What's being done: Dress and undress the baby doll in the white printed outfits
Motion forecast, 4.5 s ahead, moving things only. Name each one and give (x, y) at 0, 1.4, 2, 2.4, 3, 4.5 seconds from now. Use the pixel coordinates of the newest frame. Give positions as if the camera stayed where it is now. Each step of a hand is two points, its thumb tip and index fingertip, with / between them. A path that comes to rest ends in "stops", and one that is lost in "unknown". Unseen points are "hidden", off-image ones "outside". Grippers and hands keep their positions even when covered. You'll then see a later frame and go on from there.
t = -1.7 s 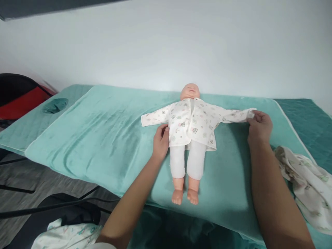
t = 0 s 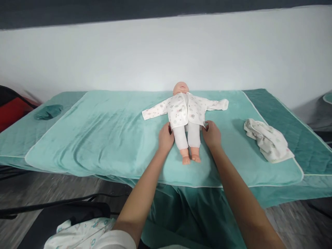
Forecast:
white printed baby jacket: (186, 109) (183, 116) stops
white printed baby pants: (269, 140) (269, 140) (260, 138) (217, 119) (190, 129) (204, 154)
left hand: (173, 130)/(172, 123) (166, 130)/(164, 120) (192, 148)/(196, 138) (198, 148)/(195, 137) (195, 148)/(198, 118) (199, 138)/(192, 137)
right hand: (204, 128)/(204, 124) (215, 136)/(217, 128) (250, 144)/(250, 142) (288, 90)/(267, 84) (197, 152)/(186, 141) (205, 123)/(214, 116)

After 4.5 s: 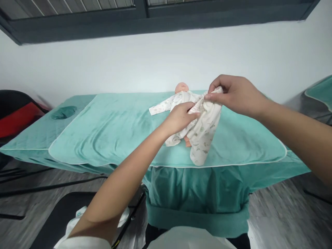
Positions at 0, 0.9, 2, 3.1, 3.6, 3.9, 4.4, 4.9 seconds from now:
baby doll: (183, 97) (183, 97) (183, 97) (183, 97) (184, 102) (185, 104) stops
white printed baby pants: (203, 128) (193, 128) (193, 121) (194, 149) (196, 144) (195, 132) (193, 123) (187, 124)
left hand: (199, 113)/(194, 113) (199, 97)/(198, 101) (195, 104)/(197, 103) (199, 138)/(196, 135) (200, 133)/(198, 131) (199, 122)/(197, 118) (192, 110)/(189, 108) (190, 105)/(186, 109)
right hand: (203, 99)/(209, 97) (194, 112)/(194, 117) (203, 103)/(195, 109) (201, 139)/(203, 141) unknown

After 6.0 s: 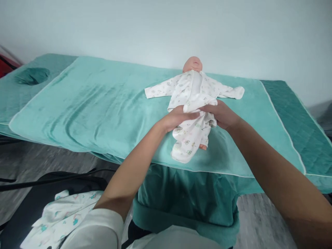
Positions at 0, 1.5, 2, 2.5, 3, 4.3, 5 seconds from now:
white printed baby pants: (193, 129) (195, 145) (187, 139) (189, 136) (189, 140) stops
white garment with teal print: (70, 214) (70, 214) (70, 214) (70, 214) (59, 228) (55, 227) (52, 226)
left hand: (202, 115)/(201, 112) (177, 147)/(176, 145) (176, 116)/(178, 115) (102, 175)/(100, 171) (66, 198)/(56, 205) (67, 198)/(56, 201) (78, 187)/(66, 185)
right hand: (198, 107)/(194, 105) (190, 131)/(191, 130) (184, 123)/(189, 127) (186, 125)/(190, 122) (185, 126)/(190, 124) (185, 124)/(188, 123) (185, 123)/(187, 123)

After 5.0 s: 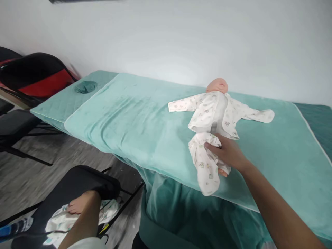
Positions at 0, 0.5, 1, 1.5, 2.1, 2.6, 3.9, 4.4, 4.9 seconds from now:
white printed baby pants: (206, 160) (208, 161) (206, 152) (206, 158) (206, 148) (207, 151) (213, 145) (217, 150) (217, 150)
white garment with teal print: (75, 218) (87, 212) stops
left hand: (99, 185)/(91, 180) (186, 144)/(185, 135) (200, 126)/(196, 129) (196, 146)/(199, 137) (196, 124)/(197, 123) (200, 139)/(194, 144) (203, 122)/(203, 118) (216, 126)/(214, 119) (173, 115)/(171, 113)
right hand: (206, 143)/(207, 142) (210, 139)/(209, 137) (208, 144)/(208, 140) (210, 141)/(210, 143) (216, 133)/(217, 135) (210, 145)/(209, 143) (221, 131)/(226, 125) (226, 124)/(228, 127) (262, 136)/(263, 136)

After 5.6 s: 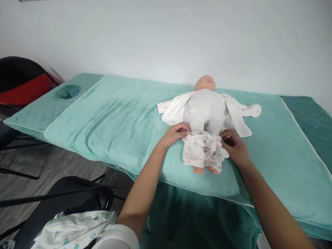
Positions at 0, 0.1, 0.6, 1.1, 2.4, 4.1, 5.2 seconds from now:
white printed baby pants: (204, 151) (204, 151) (204, 144) (205, 134) (204, 132) (202, 132) (203, 135)
left hand: (190, 132)/(189, 133) (190, 131)/(190, 134) (190, 128)/(189, 129) (189, 107)/(187, 110) (192, 112)/(189, 108) (192, 118)/(192, 114) (188, 110)/(188, 108)
right hand: (218, 141)/(221, 138) (217, 141)/(219, 139) (219, 123)/(223, 123) (219, 111)/(224, 114) (210, 117)/(213, 110) (209, 118)/(212, 111) (222, 113)/(222, 113)

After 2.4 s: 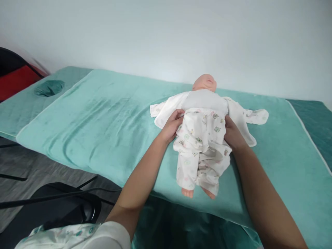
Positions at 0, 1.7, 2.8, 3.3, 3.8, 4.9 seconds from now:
left hand: (189, 119)/(185, 114) (189, 127)/(188, 120) (184, 117)/(185, 113) (190, 115)/(184, 117) (188, 102)/(184, 107) (194, 98)/(190, 101)
right hand: (210, 126)/(214, 117) (209, 127)/(212, 117) (224, 121)/(225, 120) (217, 123)/(222, 125) (216, 109)/(220, 113) (214, 102)/(215, 106)

